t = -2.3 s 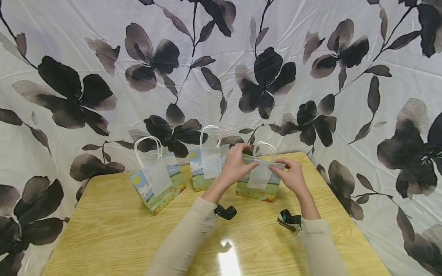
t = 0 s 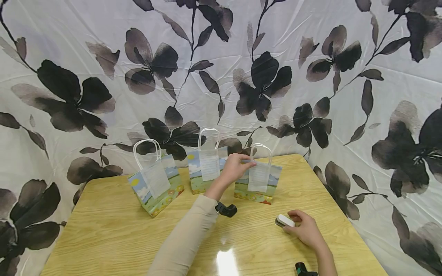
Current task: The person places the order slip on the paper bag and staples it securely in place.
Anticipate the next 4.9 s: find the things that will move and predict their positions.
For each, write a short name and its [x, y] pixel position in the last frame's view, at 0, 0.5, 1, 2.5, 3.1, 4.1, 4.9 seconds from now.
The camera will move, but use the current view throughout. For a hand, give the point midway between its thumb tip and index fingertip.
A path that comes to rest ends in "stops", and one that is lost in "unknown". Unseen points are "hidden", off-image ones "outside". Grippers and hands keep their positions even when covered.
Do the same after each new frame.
small white stapler: [285, 222] [286, 222] [286, 206] [273, 164] [267, 163] [261, 160] [261, 164]
right hand: [277, 217] [277, 219] [276, 204] [258, 163] [254, 162] [250, 161] [249, 166]

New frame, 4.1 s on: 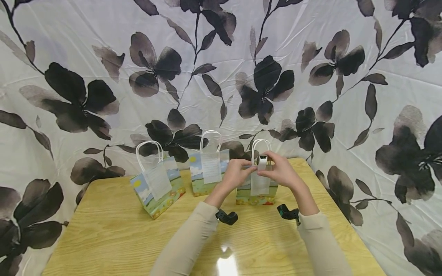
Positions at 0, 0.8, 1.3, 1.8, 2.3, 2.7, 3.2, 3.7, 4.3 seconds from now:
landscape-print paper bag with white handles: [258, 184] [256, 184] [256, 184] [255, 185] [251, 181] [250, 180] stops
right hand: [252, 164] [251, 169] [251, 171] [250, 173] [248, 172] [248, 175] [248, 175] [249, 172] [248, 171]

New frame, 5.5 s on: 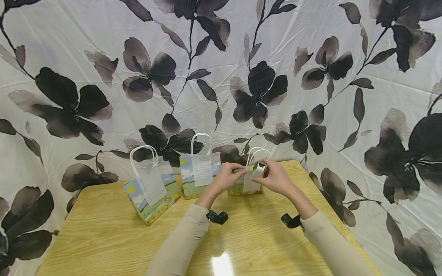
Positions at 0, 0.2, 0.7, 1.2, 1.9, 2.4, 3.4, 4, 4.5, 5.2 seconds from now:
small white stapler: [260, 170] [267, 169] [285, 187] [279, 206] [272, 220] [270, 223] stops
left hand: [240, 170] [239, 166] [238, 162] [237, 163] [237, 164] [238, 165] [239, 166] [239, 167] [238, 164] [234, 161]
right hand: [248, 172] [253, 168] [270, 185] [267, 205] [261, 219] [258, 223] [261, 187] [255, 192] [255, 199] [255, 198]

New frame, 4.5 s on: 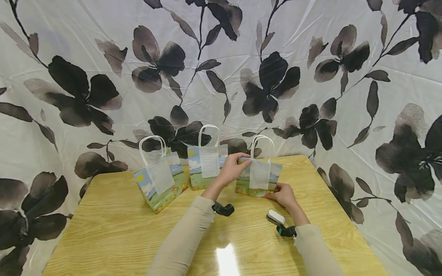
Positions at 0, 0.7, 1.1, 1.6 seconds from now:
left hand: [245, 158] [241, 154] [235, 156] unknown

